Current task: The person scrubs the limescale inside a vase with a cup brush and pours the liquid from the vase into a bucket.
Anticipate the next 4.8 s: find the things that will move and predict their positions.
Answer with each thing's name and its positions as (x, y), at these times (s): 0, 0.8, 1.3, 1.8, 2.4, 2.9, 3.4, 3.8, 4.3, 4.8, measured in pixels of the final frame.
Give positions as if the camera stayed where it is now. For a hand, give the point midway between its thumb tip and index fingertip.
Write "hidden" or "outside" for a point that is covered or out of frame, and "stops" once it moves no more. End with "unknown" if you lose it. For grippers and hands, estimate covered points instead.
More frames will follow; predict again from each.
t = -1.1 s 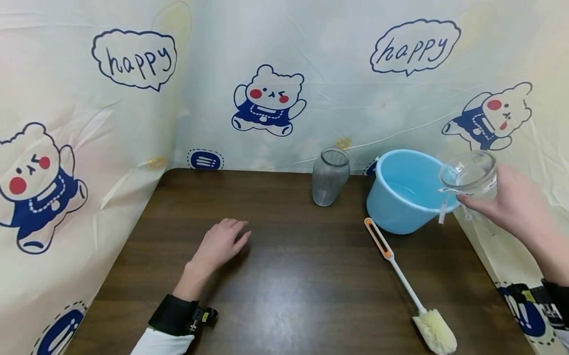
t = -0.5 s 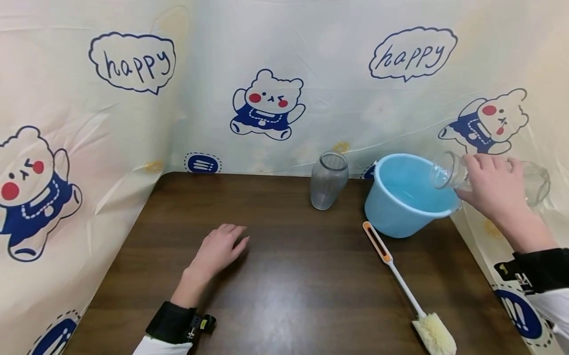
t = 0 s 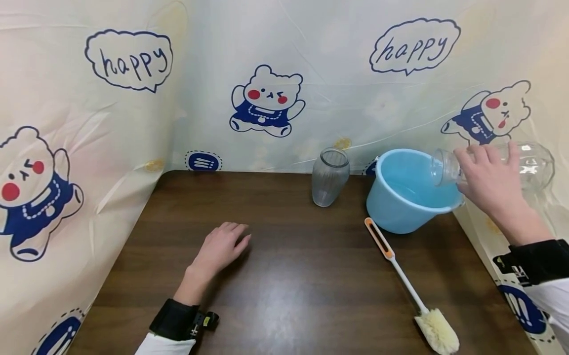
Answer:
clear glass vase with white ribbon: (493, 168) (488, 162) (482, 166) (484, 164) (448, 169) (425, 176) (372, 199) (335, 222) (308, 244) (305, 247)
right hand: (452, 170) (445, 167) (442, 172) (449, 166) (441, 159) (413, 162) (359, 192) (323, 215) (295, 237) (292, 240)

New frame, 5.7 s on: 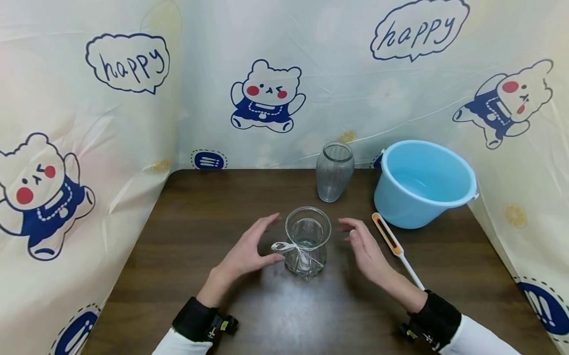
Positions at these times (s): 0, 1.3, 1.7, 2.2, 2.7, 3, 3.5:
clear glass vase with white ribbon: (307, 244) (301, 233) (288, 214) (277, 194) (276, 183) (276, 181) (278, 178)
left hand: (274, 235) (296, 230) (282, 211) (271, 189) (269, 177) (270, 174) (271, 172)
right hand: (336, 226) (345, 231) stops

